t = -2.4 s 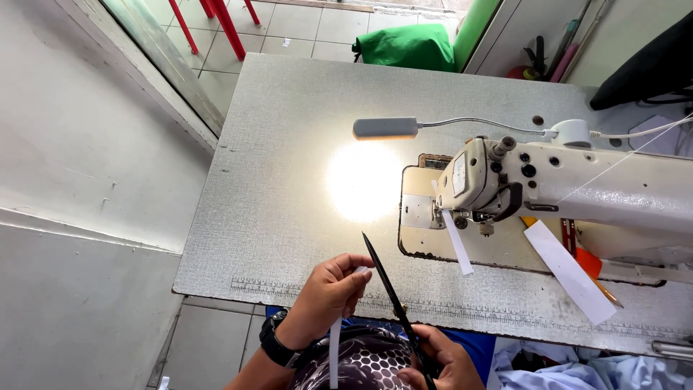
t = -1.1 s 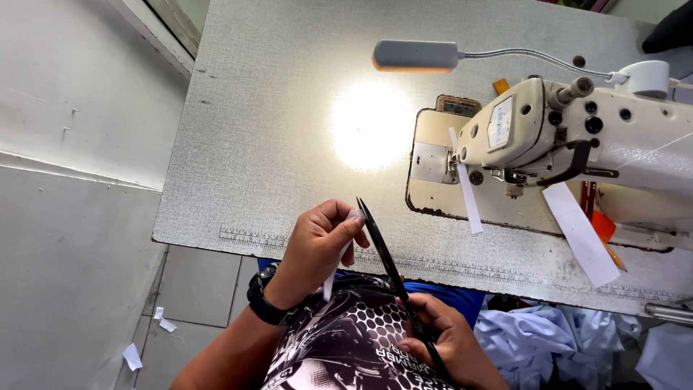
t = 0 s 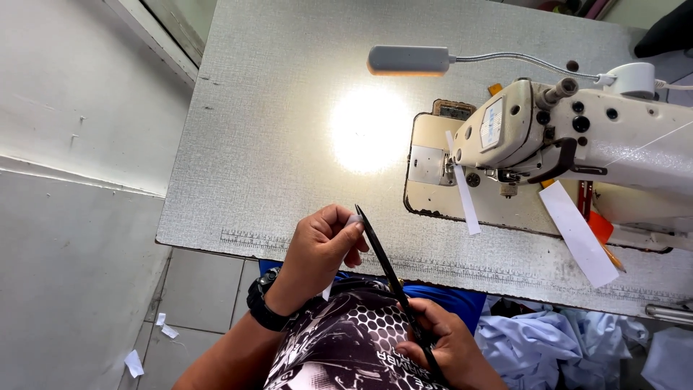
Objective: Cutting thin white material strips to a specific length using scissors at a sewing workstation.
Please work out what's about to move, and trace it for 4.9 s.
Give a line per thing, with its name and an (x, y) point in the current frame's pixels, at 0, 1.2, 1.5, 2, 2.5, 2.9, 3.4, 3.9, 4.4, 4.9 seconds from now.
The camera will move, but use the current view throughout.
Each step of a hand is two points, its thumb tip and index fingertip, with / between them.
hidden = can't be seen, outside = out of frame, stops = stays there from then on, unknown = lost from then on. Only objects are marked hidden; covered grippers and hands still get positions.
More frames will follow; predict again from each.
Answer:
black tailor scissors: (400, 295) (439, 282) (437, 284) (445, 289) (440, 301) (432, 299) (428, 297) (428, 298) (428, 297) (467, 287)
thin white strip: (353, 222) (359, 214) (359, 199) (408, 220) (366, 242) (362, 242) (361, 242) (361, 242) (361, 241) (366, 202)
left hand: (361, 226)/(359, 237) (363, 221)/(352, 237) (365, 210)/(355, 223) (408, 230)/(400, 239) (395, 245)/(384, 260) (391, 246)/(383, 260) (390, 246)/(382, 263) (390, 246)/(383, 265) (389, 245)/(381, 260) (377, 211)/(378, 211)
right hand: (397, 346)/(396, 306) (422, 333)/(422, 300) (413, 334)/(414, 301) (429, 343)/(427, 308) (443, 376)/(435, 331) (436, 375)/(429, 329) (434, 373)/(427, 330) (432, 375)/(427, 329) (431, 374)/(427, 328) (453, 351)/(454, 314)

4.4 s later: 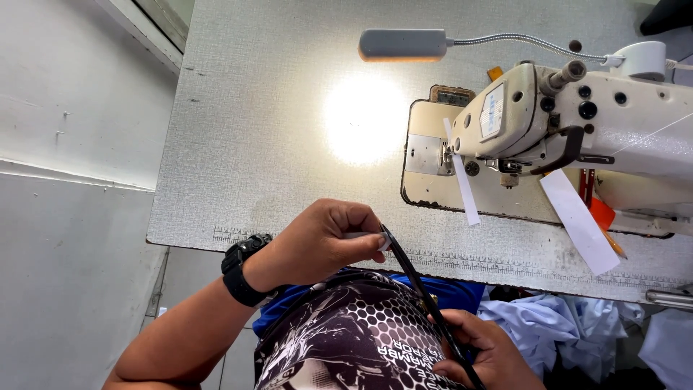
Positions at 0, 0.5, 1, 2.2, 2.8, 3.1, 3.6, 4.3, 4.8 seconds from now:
black tailor scissors: (428, 300) (470, 285) (545, 274) (644, 256) stops
thin white strip: (357, 235) (364, 193) (368, 183) (352, 171) stops
thin white strip: (461, 175) (461, 175) (461, 175) (486, 190) (520, 195) (574, 234) (467, 315) (450, 298) (456, 296)
left hand: (387, 239)/(378, 254) (373, 203)/(374, 203) (378, 194)/(373, 204) (344, 125)/(317, 104) (344, 207)/(346, 195) (414, 269)/(418, 258) (453, 304)/(466, 280) (441, 286)/(436, 274) (434, 282)/(428, 281)
right hand: (431, 365)/(427, 319) (454, 341)/(454, 303) (506, 315)/(534, 282) (462, 207)/(480, 198) (504, 203)/(505, 203) (574, 273)/(576, 260) (456, 292)/(465, 283) (447, 280)/(446, 281) (437, 280)/(436, 283)

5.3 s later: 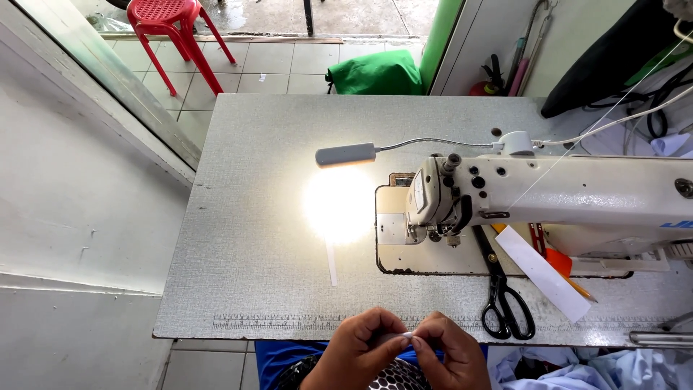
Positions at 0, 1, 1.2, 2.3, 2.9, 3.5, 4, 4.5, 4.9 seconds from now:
left hand: (410, 340)/(402, 339) (407, 342)/(401, 344) (408, 340)/(399, 344) (408, 342)/(400, 345) (407, 342)/(401, 344) (396, 333)/(393, 338) (394, 332)/(393, 338) (396, 334)/(391, 342) (395, 346)/(391, 352)
right hand: (415, 339)/(414, 343) (415, 341)/(413, 346) (412, 340)/(410, 341) (412, 342)/(409, 345) (415, 341)/(413, 346) (409, 339)/(398, 331) (409, 340)/(398, 330) (408, 340)/(399, 337) (400, 343)/(401, 345)

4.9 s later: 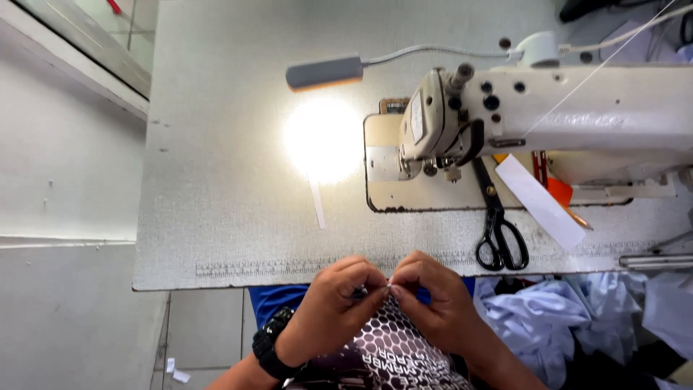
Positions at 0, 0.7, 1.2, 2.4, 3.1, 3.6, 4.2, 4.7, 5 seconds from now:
black tailor scissors: (494, 208) (494, 208) (494, 208) (496, 208) (488, 228) (453, 276) (395, 255) (389, 270) (387, 276)
thin white strip: (388, 286) (386, 287) (389, 287) (319, 273) (322, 274) (329, 269) (314, 275) (310, 268) (312, 268)
left hand: (388, 290)/(384, 296) (386, 290)/(382, 294) (389, 290)/(385, 292) (326, 237)/(330, 241) (331, 234)/(333, 242) (339, 230)/(341, 236) (321, 234)/(325, 240) (318, 223)/(322, 226) (320, 224)/(324, 227)
right hand: (393, 287)/(395, 289) (391, 289)/(393, 292) (395, 286)/(399, 294) (496, 260)/(507, 233) (473, 260)/(495, 234) (463, 316)/(457, 301) (389, 323)/(393, 286) (390, 333)/(392, 292) (391, 339)/(392, 294)

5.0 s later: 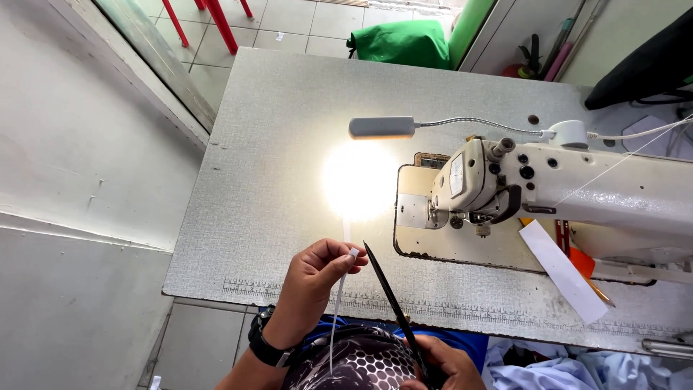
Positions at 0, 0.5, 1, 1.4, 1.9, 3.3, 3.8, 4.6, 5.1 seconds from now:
black tailor scissors: (402, 319) (399, 325) (397, 325) (396, 326) (412, 317) (399, 328) (399, 330) (417, 328) (406, 328)
thin white strip: (339, 297) (337, 301) (337, 310) (340, 308) (334, 299) (334, 310) (334, 312) (317, 330) (328, 342)
left hand: (353, 258)/(355, 260) (356, 262)/(357, 263) (359, 266)/(361, 267) (361, 267)/(364, 268) (355, 261)/(352, 258) (361, 268)/(356, 279) (362, 270)/(359, 281) (363, 268)/(361, 279) (369, 267)/(368, 282)
right hand: (399, 385)/(404, 338) outside/(399, 349) outside/(398, 349) (395, 388)/(398, 352) (404, 374)/(409, 344) outside/(400, 359) outside/(400, 361) outside/(425, 357) outside/(408, 361)

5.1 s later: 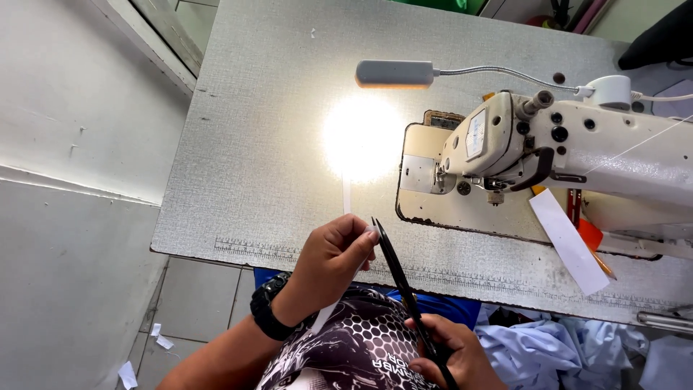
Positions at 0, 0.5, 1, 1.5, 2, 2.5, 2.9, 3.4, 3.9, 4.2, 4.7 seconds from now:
black tailor scissors: (408, 297) (408, 297) (407, 297) (408, 296) (417, 297) (427, 306) (419, 313) stops
thin white strip: (328, 311) (327, 316) (328, 316) (328, 316) (327, 317) (363, 247) (359, 257) (356, 262) stops
left hand: (375, 235)/(371, 250) (373, 239)/(374, 251) (373, 237)/(373, 253) (373, 237)/(373, 251) (374, 241)/(374, 253) (378, 253)/(373, 262) (376, 262)/(358, 278) (372, 266)/(350, 281) stops
right hand: (407, 362)/(406, 327) (404, 362)/(404, 326) (404, 360)/(404, 325) (405, 359)/(405, 325) (409, 356)/(413, 323) (431, 368)/(431, 332) (429, 373)/(423, 343) (433, 377)/(425, 343) (438, 377)/(431, 336) stops

